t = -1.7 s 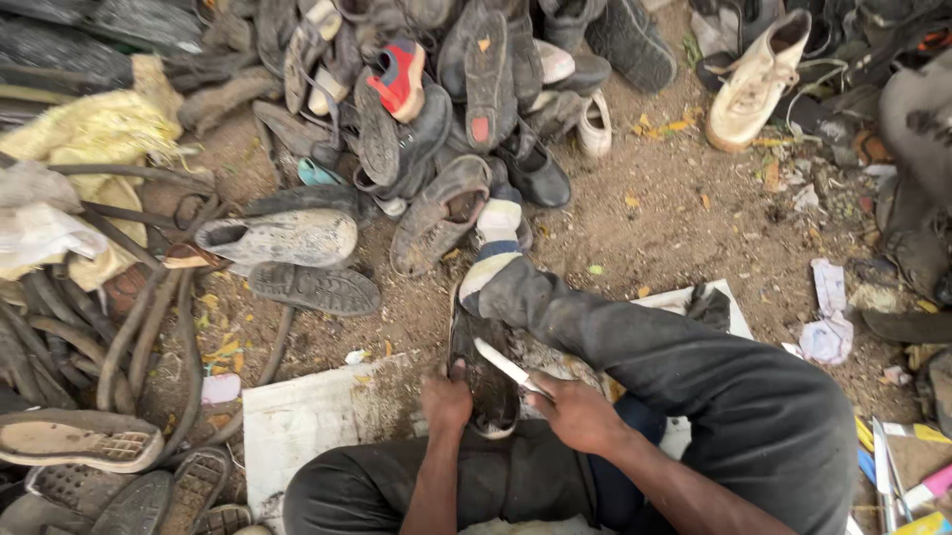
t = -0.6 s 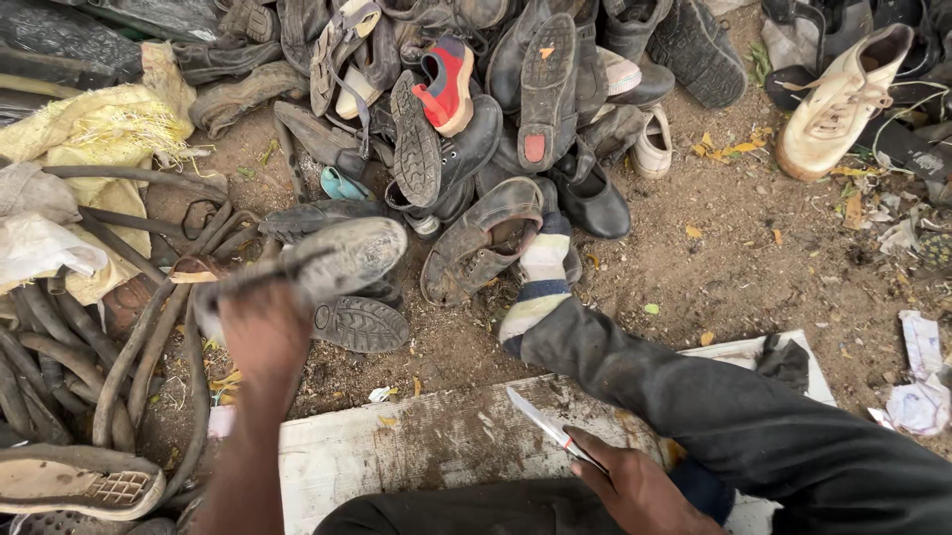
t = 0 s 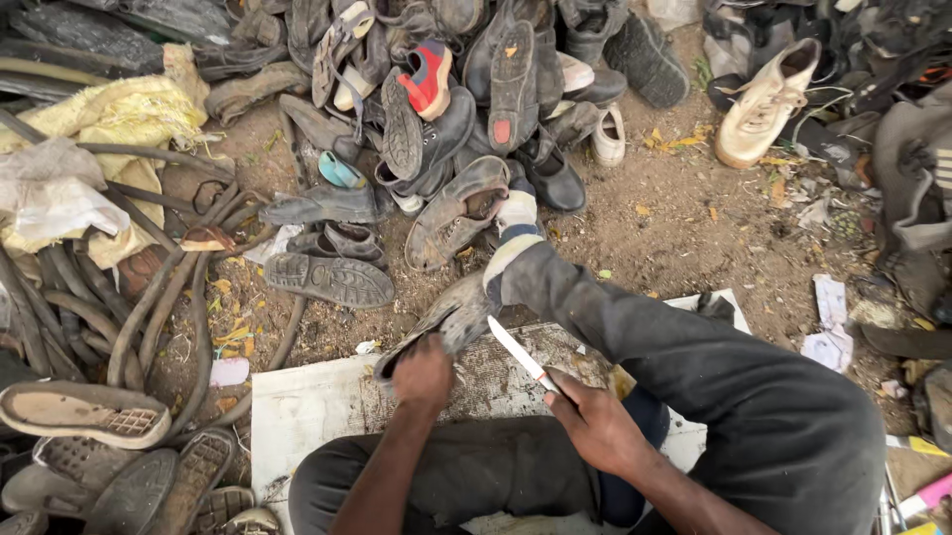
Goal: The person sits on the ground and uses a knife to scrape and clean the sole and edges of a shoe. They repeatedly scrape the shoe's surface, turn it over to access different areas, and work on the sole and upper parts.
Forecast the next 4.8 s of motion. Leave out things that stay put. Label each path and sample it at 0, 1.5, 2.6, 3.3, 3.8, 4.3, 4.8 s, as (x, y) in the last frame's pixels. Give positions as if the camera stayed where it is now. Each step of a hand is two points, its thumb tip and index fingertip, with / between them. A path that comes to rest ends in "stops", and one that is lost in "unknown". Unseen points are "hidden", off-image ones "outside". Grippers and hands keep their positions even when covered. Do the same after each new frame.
knife: (528, 361) (470, 381) (518, 455) (532, 454) (538, 425) (545, 396) (497, 387)
mud-caked grey shoe: (446, 324) (454, 326) (485, 334) (515, 342) (517, 341) (448, 379) (428, 361)
left hand: (449, 355)/(432, 340) (437, 373)/(435, 368) (500, 376)/(501, 377) (523, 360)/(519, 365) (528, 390)/(544, 366) (501, 369)/(501, 355) (470, 331)/(470, 328)
right hand: (550, 396)/(548, 370) (473, 391)/(473, 377) (517, 467)/(518, 455) (527, 452)/(526, 439) (533, 433)/(529, 446) (547, 410)/(545, 398) (498, 399)/(501, 383)

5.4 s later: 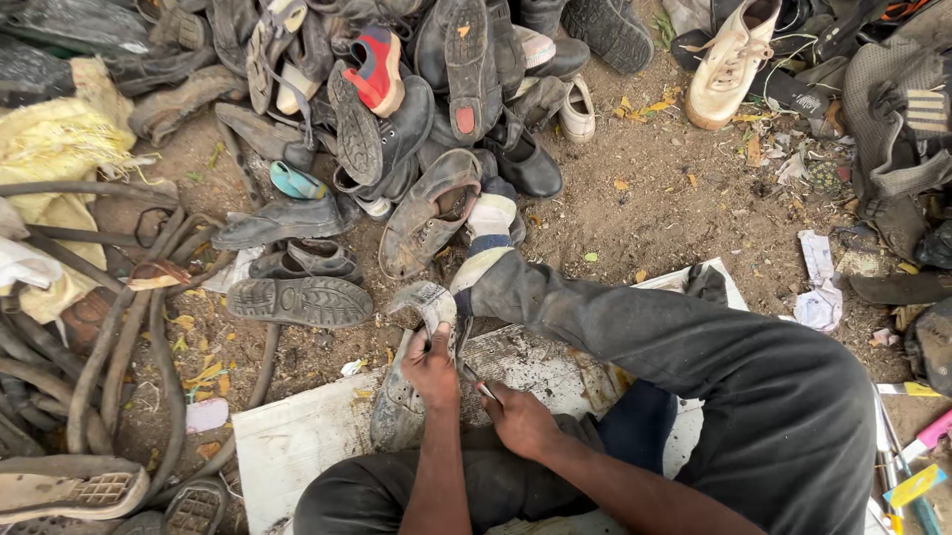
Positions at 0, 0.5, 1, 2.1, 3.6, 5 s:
knife: (479, 383) (463, 383) (480, 404) (513, 436) (556, 440) (484, 330)
mud-caked grey shoe: (412, 364) (412, 353) (439, 331) (465, 346) (495, 342) (447, 374)
left hand: (441, 325)/(442, 327) (433, 326)/(432, 324) (456, 375)/(428, 332) (462, 319)/(466, 322) (439, 323)/(458, 312) (443, 332)/(425, 336)
right hand: (479, 393)/(477, 378) (478, 417)/(478, 394) (497, 419)/(495, 401) (520, 446)/(520, 430) (563, 477)/(561, 461) (503, 357)/(498, 334)

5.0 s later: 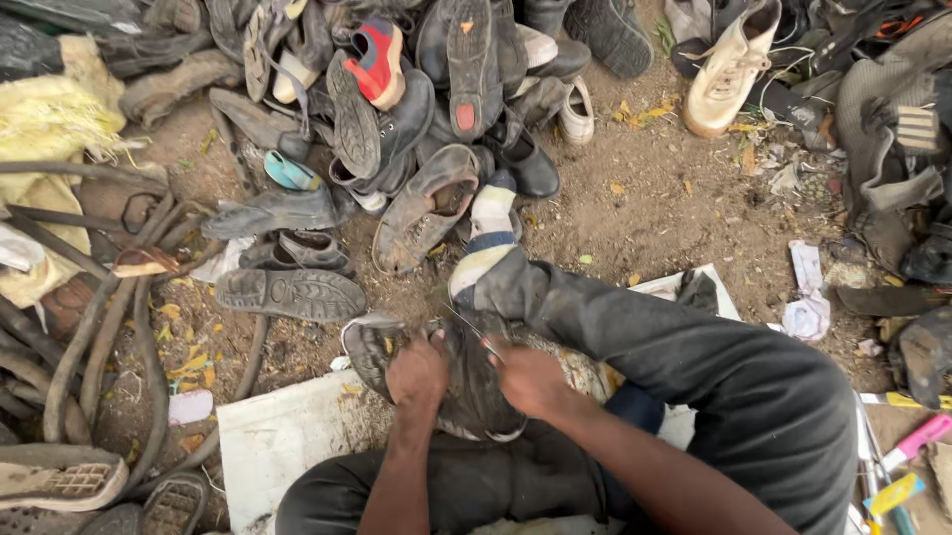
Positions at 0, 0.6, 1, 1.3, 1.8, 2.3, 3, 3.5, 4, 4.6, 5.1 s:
knife: (479, 336) (479, 348) (490, 367) (494, 436) (488, 424) (532, 387) (505, 370) (527, 382) (544, 365) (545, 345) (525, 350)
mud-caked grey shoe: (439, 379) (436, 381) (438, 385) (429, 398) (388, 468) (356, 392) (382, 392) (326, 329) hidden hidden hidden
black shoe sole: hidden hidden hidden hidden (490, 366) (490, 366) (490, 366) (490, 366) (488, 384) (300, 442) hidden
dusty brown shoe: (424, 208) (424, 208) (424, 208) (424, 208) (424, 208) (424, 208) (424, 208) (424, 208) (424, 208) (424, 208) (421, 185)
left hand: (437, 336)/(418, 340) (440, 345)/(430, 342) (439, 351)/(431, 349) (419, 356)/(411, 355) (423, 422)/(419, 432) (376, 363)/(342, 362) (473, 378)/(422, 332) (313, 370)/(284, 360) (507, 340)/(492, 325) (338, 443)/(331, 441) (445, 228)/(444, 198)
right hand: (497, 363)/(492, 340) (489, 364)/(490, 357) (495, 381)/(494, 367) (506, 433)/(491, 412) (520, 440)/(519, 439) (547, 400)/(543, 392) (522, 388)/(517, 365) (546, 406)/(542, 379) (564, 393)/(563, 373) (570, 380)/(567, 351) (546, 378)/(543, 356)

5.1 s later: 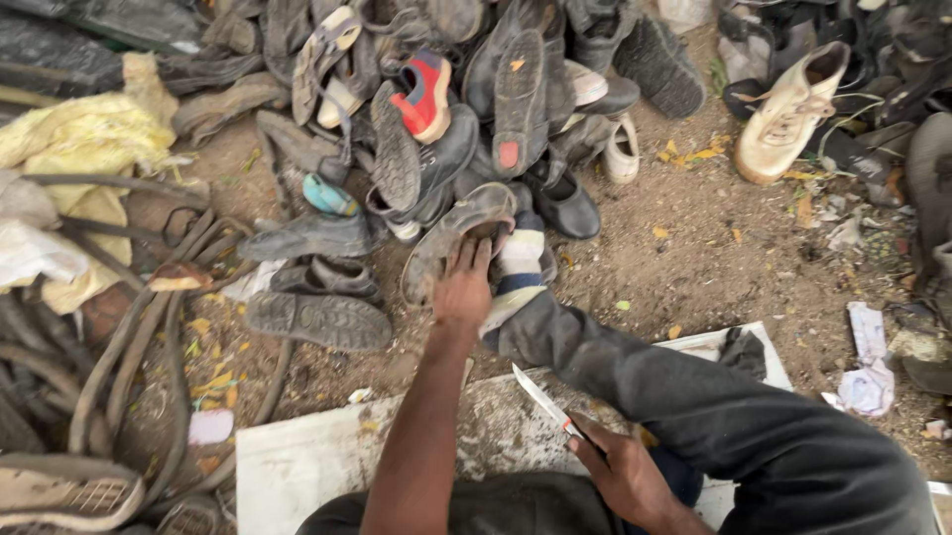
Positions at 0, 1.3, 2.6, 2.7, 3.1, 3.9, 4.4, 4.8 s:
knife: (553, 409) (545, 434) (502, 411) (480, 399) (503, 426) (475, 443) (490, 462) (558, 445)
dusty brown shoe: (457, 241) (458, 400) (466, 402) (466, 405) (469, 406) (466, 409) (475, 421) (524, 427)
left hand: (478, 273)/(479, 242) (481, 370)/(446, 353) (465, 431)/(469, 404) (468, 430)/(471, 407) (478, 422)/(474, 412) (462, 414)/(456, 403) (454, 438)/(458, 427) (529, 438)/(528, 433)
right hand: (575, 443)/(572, 416) (573, 484)/(568, 441) (526, 451)/(522, 423) (507, 437)/(503, 401) (522, 456)/(519, 427) (481, 468)/(484, 470) (494, 487)/(495, 480) (540, 454)/(545, 466)

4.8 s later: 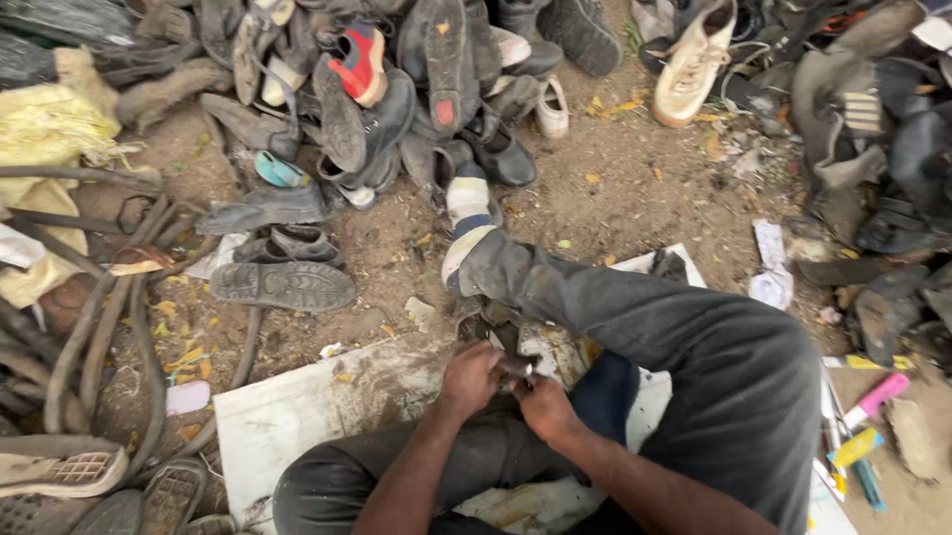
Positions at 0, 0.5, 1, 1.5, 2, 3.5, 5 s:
knife: (527, 373) (512, 384) (517, 410) (525, 391) (479, 354) (515, 367) (494, 402)
dusty brown shoe: (491, 334) (495, 326) (495, 342) (431, 332) (411, 364) (446, 349) (438, 340)
left hand: (500, 365)/(499, 362) (506, 351)/(506, 348) (494, 383)/(499, 351) (466, 346)/(459, 347) (453, 321)/(451, 326) (472, 321)/(450, 323) (419, 330)/(417, 320)
right hand: (511, 382)/(516, 393) (512, 397)/(517, 406) (525, 430)/(519, 431) (533, 411)/(527, 409) (475, 369)/(478, 363) (512, 375)/(514, 366) (500, 423)/(500, 419)

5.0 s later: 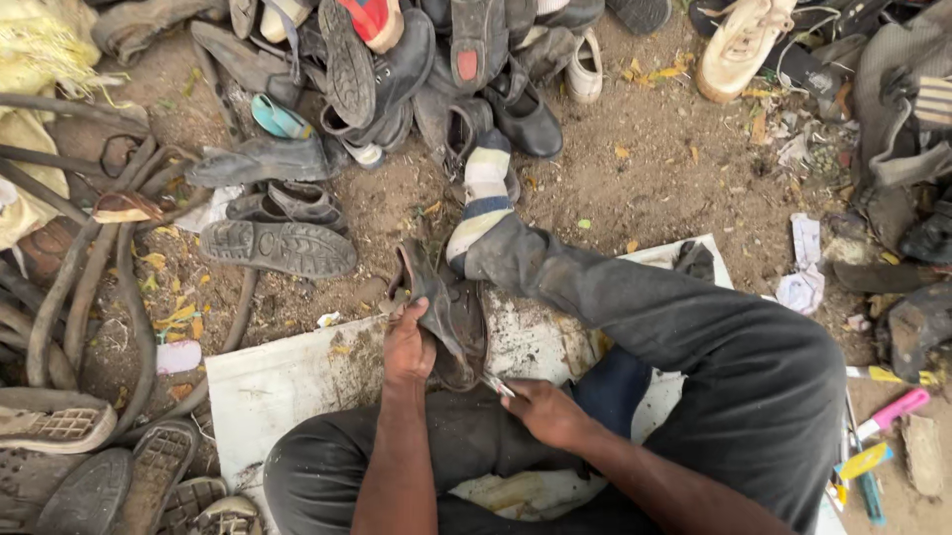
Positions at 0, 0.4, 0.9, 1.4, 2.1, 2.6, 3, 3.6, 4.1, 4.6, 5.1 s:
knife: (497, 385) (489, 393) (483, 454) (467, 307) (462, 339) (488, 342) (483, 364) (516, 417) (503, 385) (496, 357) (509, 345)
dusty brown shoe: (442, 317) (447, 318) (439, 326) (427, 336) (419, 349) (418, 362) (427, 390) (418, 455) (866, 227) (899, 236) (899, 236)
left hand: (423, 305)/(421, 294) (418, 300)/(423, 298) (419, 291)/(420, 299) (437, 304)/(404, 278) (420, 309)/(406, 304) (408, 334)/(384, 337) (413, 362)/(395, 368) (389, 455)/(367, 461) (710, 451)/(720, 398) (433, 324)/(430, 323) (568, 308)/(555, 280)
right hand: (502, 407)/(501, 402) (488, 409)/(494, 412) (505, 489)/(506, 475) (470, 316)/(466, 294) (465, 353)/(473, 355) (483, 354)/(475, 341) (502, 381)/(493, 361) (536, 431)/(515, 402) (515, 397)/(514, 381) (516, 381)/(517, 375) (516, 389)/(516, 372)

